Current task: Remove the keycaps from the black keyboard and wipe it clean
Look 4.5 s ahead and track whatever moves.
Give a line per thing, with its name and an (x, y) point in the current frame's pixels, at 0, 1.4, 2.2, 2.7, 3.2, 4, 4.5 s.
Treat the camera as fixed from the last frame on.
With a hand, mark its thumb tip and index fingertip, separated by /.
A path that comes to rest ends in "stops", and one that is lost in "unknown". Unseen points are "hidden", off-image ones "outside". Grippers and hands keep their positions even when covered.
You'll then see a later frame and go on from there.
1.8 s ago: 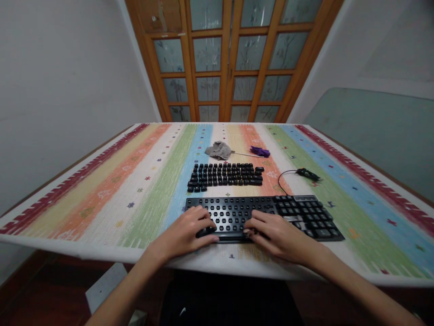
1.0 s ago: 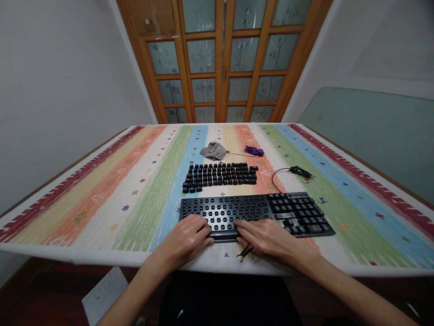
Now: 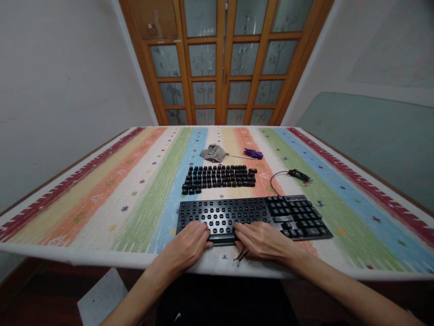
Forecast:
black spacebar keycap: (222, 241) (221, 229) (218, 193) stops
keycap puller: (241, 254) (250, 241) (236, 196) (227, 193) stops
left hand: (213, 243)/(210, 238) (207, 232)/(210, 229) (199, 211)/(199, 201) (197, 226)/(199, 223) (198, 227)/(201, 226) (198, 227)/(201, 226) (201, 231)/(202, 227)
right hand: (239, 238)/(241, 242) (238, 233)/(237, 229) (232, 195)/(230, 194) (227, 193)/(228, 191) stops

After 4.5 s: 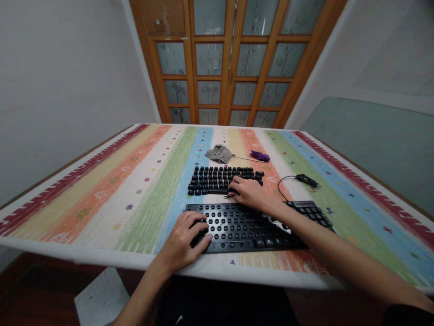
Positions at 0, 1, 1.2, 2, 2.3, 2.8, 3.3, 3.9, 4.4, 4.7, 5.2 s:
black spacebar keycap: (222, 192) (231, 191) stops
keycap puller: (231, 195) (257, 177) (270, 183) (294, 227) (293, 228) (279, 227) (267, 228) (262, 215) (264, 208) (271, 214) (291, 203)
small black keycap: (260, 243) (260, 243) (260, 243) (260, 243) (260, 243) (260, 243) hidden hidden (258, 229) (258, 227) (258, 214)
left hand: (209, 234)/(210, 230) (213, 249)/(216, 229) (213, 249)/(215, 229) (227, 245)/(228, 228) (260, 251)/(258, 233) (257, 244)/(261, 238) (258, 245)/(258, 241) (258, 246)/(258, 236) (261, 243)/(260, 235) (256, 235)/(257, 230) (256, 219)/(261, 214)
right hand: (231, 193)/(232, 191) (249, 178)/(250, 189) (258, 183)/(260, 197) (282, 231)/(284, 239) (284, 232)/(282, 240) (268, 233)/(264, 238) (258, 238)/(253, 238) (255, 219)/(256, 229) (257, 211)/(259, 222) (263, 220)/(262, 226) (282, 203)/(272, 209)

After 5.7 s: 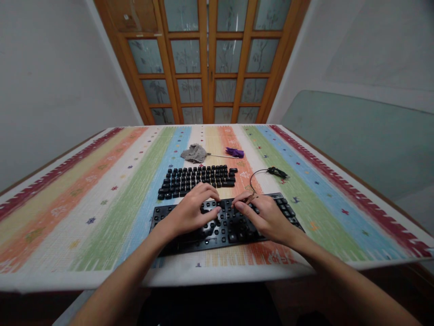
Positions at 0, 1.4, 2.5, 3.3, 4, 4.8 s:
keycap puller: (247, 201) (254, 210) (253, 229) (239, 216) (238, 204) (257, 199)
small black keycap: (218, 205) (214, 190) (213, 190) (213, 190) (213, 190) hidden
small black keycap: (233, 237) (233, 237) (233, 237) (232, 233) (231, 229) (228, 197)
left hand: (219, 207)/(220, 204) (214, 191)/(213, 192) (232, 244)/(234, 237) (232, 245)/(234, 231) (231, 235)/(230, 230) (226, 201)/(227, 198)
right hand: (236, 204)/(233, 209) (244, 214)/(241, 217) (244, 234)/(239, 232) (231, 220)/(230, 227) (232, 204)/(236, 217) (258, 195)/(249, 200)

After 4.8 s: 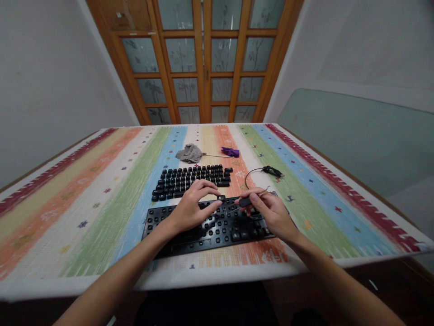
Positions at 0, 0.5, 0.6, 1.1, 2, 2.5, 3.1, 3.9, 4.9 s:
keycap puller: (250, 199) (252, 211) (253, 212) (251, 215) (258, 224) (254, 229) (253, 228) (254, 229) (247, 230)
small black keycap: (221, 197) (217, 191) stops
left hand: (219, 202)/(221, 198) (217, 194)/(216, 191) (217, 193)/(216, 191) (217, 192)/(216, 190) (214, 192)/(214, 190) (220, 215)/(221, 210) (215, 192)/(215, 191) (215, 191)/(215, 190) (233, 241)/(232, 238)
right hand: (250, 195)/(242, 200) (250, 206)/(244, 215) (250, 209)/(244, 215) (247, 213)/(243, 222) (252, 223)/(250, 228) (250, 228)/(244, 230) (247, 231)/(243, 233) (251, 227)/(244, 229) (239, 235)/(234, 234)

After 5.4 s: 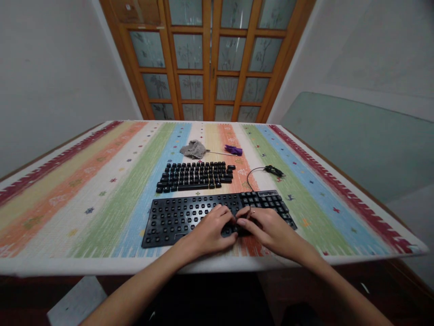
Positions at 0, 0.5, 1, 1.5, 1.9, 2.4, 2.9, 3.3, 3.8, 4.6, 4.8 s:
keycap puller: (246, 216) (239, 205) (245, 205) (264, 198) (262, 204) (264, 197) (264, 195) (262, 202) (264, 208) (265, 215) (267, 219)
small black keycap: (237, 227) (238, 225) (238, 223) (237, 205) (236, 206) (233, 197) (232, 191) (226, 184) stops
left hand: (235, 234)/(235, 229) (236, 236)/(236, 227) (235, 230)/(237, 225) (236, 208)/(235, 204) (235, 210)/(234, 208) (233, 201)/(232, 200) (230, 195)/(230, 193) (224, 186)/(223, 185) (223, 186)/(222, 185) (229, 194)/(231, 191) (242, 225)/(244, 214)
right hand: (238, 221)/(237, 226) (232, 204)/(236, 216) (239, 206)/(238, 216) (267, 196)/(254, 198) (257, 206)/(249, 203) (265, 195)/(255, 196) (261, 194)/(253, 193) (261, 200)/(253, 201) (261, 206)/(254, 210) (262, 213)/(257, 215) (264, 216)/(260, 222)

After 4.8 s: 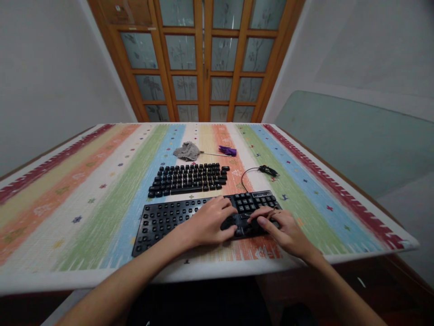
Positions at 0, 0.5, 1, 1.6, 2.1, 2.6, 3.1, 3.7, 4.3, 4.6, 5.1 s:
keycap puller: (260, 222) (257, 225) (250, 228) (243, 208) (244, 203) (258, 198) (260, 197) (261, 198) (268, 192) (270, 193) (272, 196)
small black keycap: (239, 232) (239, 232) (239, 232) (240, 228) (241, 226) (236, 212) (235, 202) (234, 195) (230, 187) (227, 186) (226, 187)
left hand: (236, 228)/(238, 217) (239, 237)/(238, 233) (239, 238)/(236, 232) (241, 239)/(236, 232) (242, 238)/(238, 231) (238, 217)/(235, 213) (235, 209)/(236, 205) (236, 203)/(238, 200) (228, 191)/(227, 189) stops
right hand: (257, 219)/(253, 225) (253, 225)/(249, 228) (244, 232)/(237, 231) (238, 210)/(238, 220) (239, 200)/(240, 213) (254, 196)/(247, 204) (256, 196)/(247, 199) (253, 198)/(246, 198) (266, 187)/(259, 193) (269, 188)/(260, 193) (271, 191)/(262, 197)

